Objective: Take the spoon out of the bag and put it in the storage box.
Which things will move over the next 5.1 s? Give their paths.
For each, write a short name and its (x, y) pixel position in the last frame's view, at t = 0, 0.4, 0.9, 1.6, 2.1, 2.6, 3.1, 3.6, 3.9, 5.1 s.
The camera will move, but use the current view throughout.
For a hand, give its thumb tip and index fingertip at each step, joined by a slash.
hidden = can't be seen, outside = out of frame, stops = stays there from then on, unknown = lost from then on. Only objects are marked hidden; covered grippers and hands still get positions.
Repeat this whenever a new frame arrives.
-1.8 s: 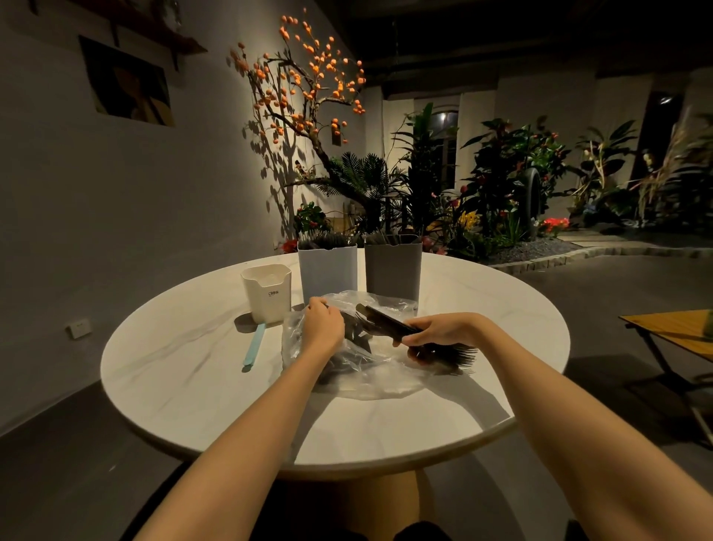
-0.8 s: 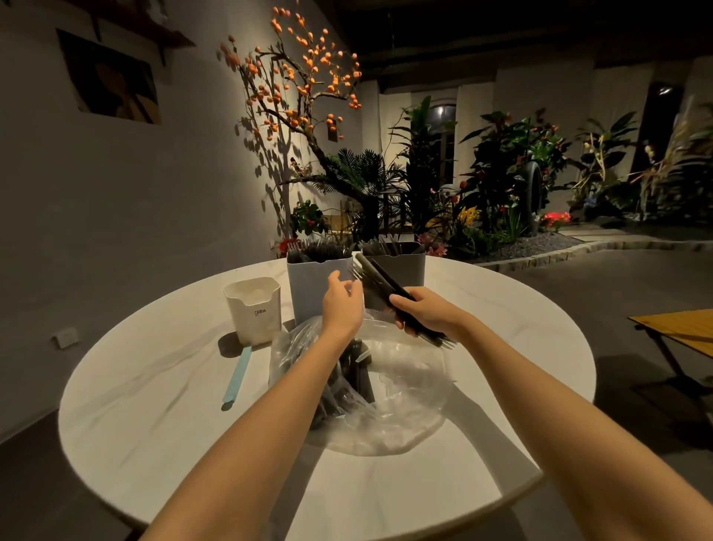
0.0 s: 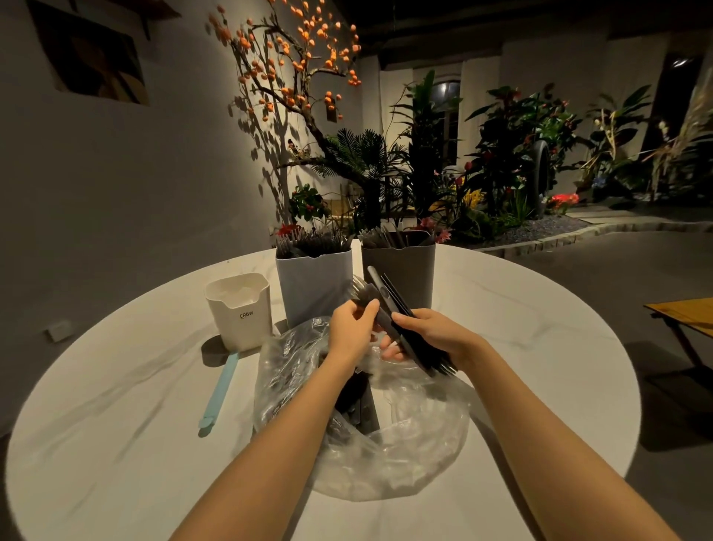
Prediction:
bunch of black plastic forks: (410, 323) (414, 331) (409, 341) (360, 304) (364, 302) (410, 306) (440, 304) (434, 310) (410, 313) (392, 321)
black plastic fork: (379, 313) (362, 322) (365, 337) (326, 324) (333, 330) (362, 336) (369, 339) (370, 344) (370, 338) (369, 335)
dark plastic knife: hidden hidden hidden hidden hidden hidden (432, 313) (433, 324) (417, 334) (405, 342)
left hand: (373, 300)/(378, 312) (350, 304)/(356, 311) (383, 305)/(393, 312) (319, 297)/(327, 298) (328, 304)/(337, 303) (368, 307)/(374, 314) (370, 312)/(375, 320) (375, 319)/(385, 317) (375, 302)/(391, 310) (367, 298)/(379, 309)
right hand: (391, 314)/(382, 333) (391, 320)/(390, 338) (385, 333)/(388, 350) (411, 313)/(393, 311) (369, 320)/(369, 317) (397, 297)/(375, 302) (428, 296)/(425, 301) (427, 291)/(414, 301) (400, 294)/(384, 326) (384, 308)/(378, 333)

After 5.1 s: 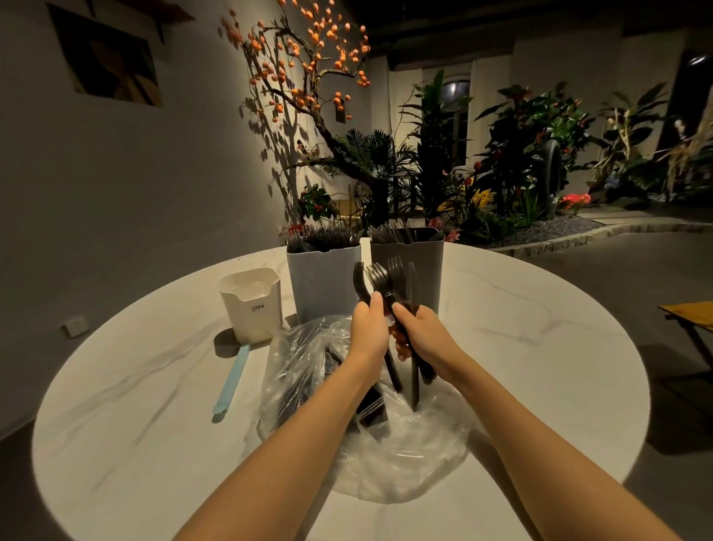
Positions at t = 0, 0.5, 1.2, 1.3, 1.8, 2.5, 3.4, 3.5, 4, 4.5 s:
bunch of black plastic forks: (401, 316) (380, 328) (375, 333) (377, 334) (381, 332) (374, 329) (359, 274) (361, 274) (362, 268) (363, 260)
dark plastic knife: (413, 336) (408, 337) (411, 337) (411, 337) (407, 346) (415, 331) (418, 219) (421, 214) (429, 195) hidden
left hand: (376, 293)/(388, 304) (370, 295)/(385, 307) (367, 282)/(381, 320) (368, 285)/(388, 319) (377, 286)/(389, 306) (364, 285)/(379, 303) (359, 231)/(380, 249) (361, 230)/(376, 251) (364, 224)/(369, 243) (364, 222)/(378, 241)
right hand: (393, 303)/(387, 327) (384, 305)/(373, 328) (387, 304)/(379, 333) (384, 306)/(382, 335) (380, 306)/(368, 330) (405, 293)/(391, 329) (403, 214)/(394, 233) (405, 209)/(400, 219) (428, 182)/(421, 199) (395, 233)/(407, 223)

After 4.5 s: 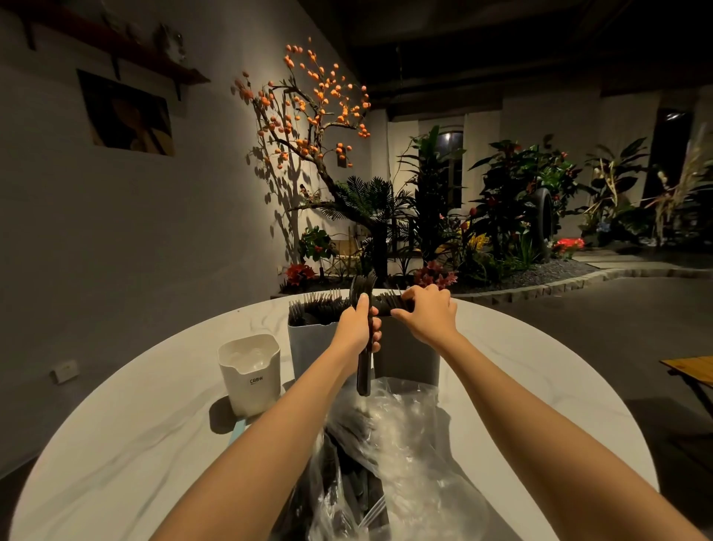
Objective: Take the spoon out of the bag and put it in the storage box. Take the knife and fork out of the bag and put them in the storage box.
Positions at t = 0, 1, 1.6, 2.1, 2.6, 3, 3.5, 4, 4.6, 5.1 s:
bunch of black plastic forks: (363, 334) (352, 342) (355, 296) (364, 286) (366, 280) (343, 295) hidden hidden hidden hidden
left hand: (365, 295)/(378, 315) (365, 314)/(366, 349) (339, 331)/(331, 320) (312, 323)/(317, 313) (324, 315)/(319, 323) (323, 315)/(319, 322) (323, 316)/(319, 321) (318, 318)/(318, 312) (332, 320)/(337, 339) (340, 371)/(347, 397)
right hand: (394, 304)/(406, 293) (357, 285)/(357, 296) (357, 276)/(358, 287) (375, 261)/(371, 276) (358, 264)/(370, 267) (332, 304)/(351, 294) (333, 297)/(331, 283) (341, 301)/(338, 289) (341, 314)/(350, 309) (355, 371)/(362, 365)

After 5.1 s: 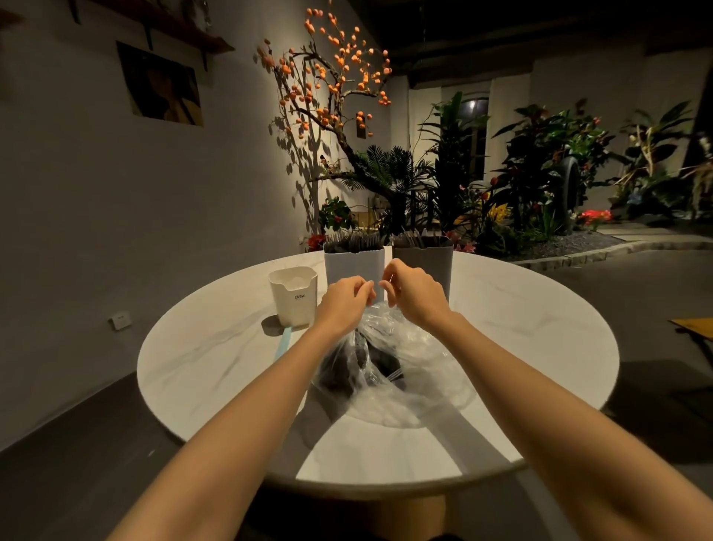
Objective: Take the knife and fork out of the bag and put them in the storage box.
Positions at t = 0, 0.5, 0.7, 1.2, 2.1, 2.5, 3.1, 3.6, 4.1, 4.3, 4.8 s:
clear plastic bag: (390, 368) (380, 370) (375, 361) (382, 355) (380, 354) (380, 355) (381, 357) (382, 358) (387, 358) stops
bunch of black plastic forks: hidden hidden hidden hidden (396, 348) (397, 350) (400, 350) (403, 348) (415, 341) (418, 340) (427, 344)
left hand: (369, 280)/(374, 299) (367, 325)/(361, 320) (366, 344)/(356, 330) (351, 335)/(349, 309) (354, 341)/(356, 328) (365, 348)/(358, 329) (379, 336)/(377, 333) (370, 333)/(373, 333) (370, 336)/(375, 336) (371, 337)/(376, 327) (371, 341)/(365, 313)
right hand: (381, 280)/(386, 278) (384, 326)/(384, 335) (403, 335)/(399, 339) (407, 334)/(407, 350) (383, 338)/(401, 345) (386, 337)/(394, 344) (386, 339)/(397, 346) (397, 343)/(397, 339) (406, 341)/(406, 343) (402, 340)/(413, 349) (416, 348)/(414, 352)

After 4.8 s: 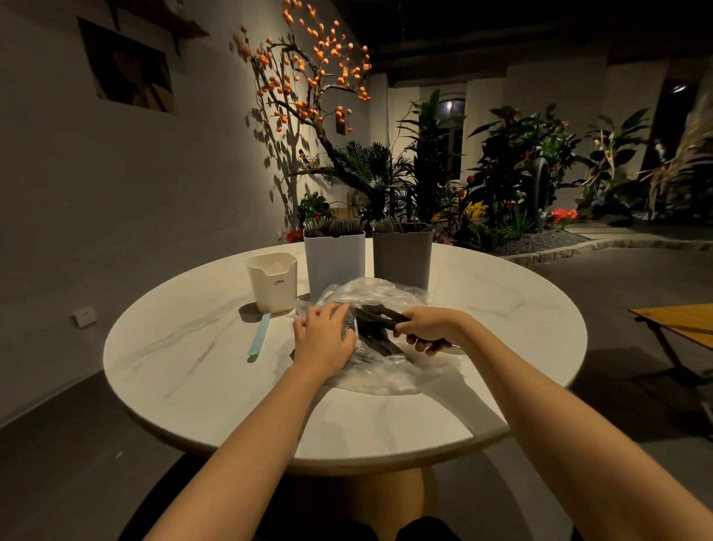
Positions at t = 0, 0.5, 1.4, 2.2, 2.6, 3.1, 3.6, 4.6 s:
bunch of black plastic forks: (407, 326) (400, 319) (399, 319) (390, 277) (389, 263) (379, 270) (400, 294) (415, 285)
dark plastic knife: hidden hidden hidden hidden hidden hidden (374, 297) (364, 281)
left hand: (351, 324)/(345, 296) (351, 315)/(340, 292) (324, 285)/(325, 291) (323, 265)/(337, 278) (352, 243)/(349, 252) (359, 259)/(354, 265) (348, 268)/(349, 276) (362, 287)/(359, 282)
right hand: (396, 329)/(394, 334) (389, 321)/(398, 332) (395, 323)/(405, 326) (386, 284)/(394, 288) (384, 267)/(393, 271) (371, 276)/(380, 288) (380, 290)/(380, 301) (400, 274)/(399, 284)

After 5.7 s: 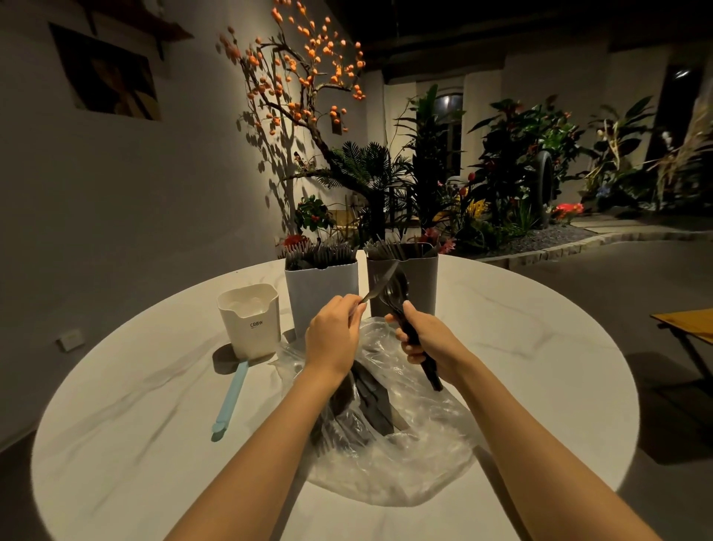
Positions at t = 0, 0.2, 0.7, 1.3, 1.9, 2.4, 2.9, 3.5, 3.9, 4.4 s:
bunch of black plastic forks: (411, 329) (412, 322) (419, 290) (425, 265) (424, 262) (411, 270) (373, 272) (341, 272) (315, 245) (293, 237)
dark plastic knife: (370, 292) (376, 283) (387, 250) (374, 219) (389, 241) hidden hidden hidden hidden hidden
left hand: (360, 303)/(361, 302) (368, 291)/(368, 295) (384, 259)/(383, 264) (377, 221)/(378, 227) (390, 236)/(383, 233) (385, 238)/(384, 250) (348, 249)/(353, 265) (328, 235)/(331, 257) (309, 221)/(306, 244) (280, 217)/(286, 233)
right hand: (402, 302)/(383, 324) (409, 295)/(384, 316) (408, 270)/(396, 286) (418, 244)/(402, 259) (419, 242)/(403, 255) (401, 248)/(387, 263) (355, 262)/(351, 277) (325, 271)/(323, 284) (314, 258)/(315, 271) (324, 274)/(324, 273)

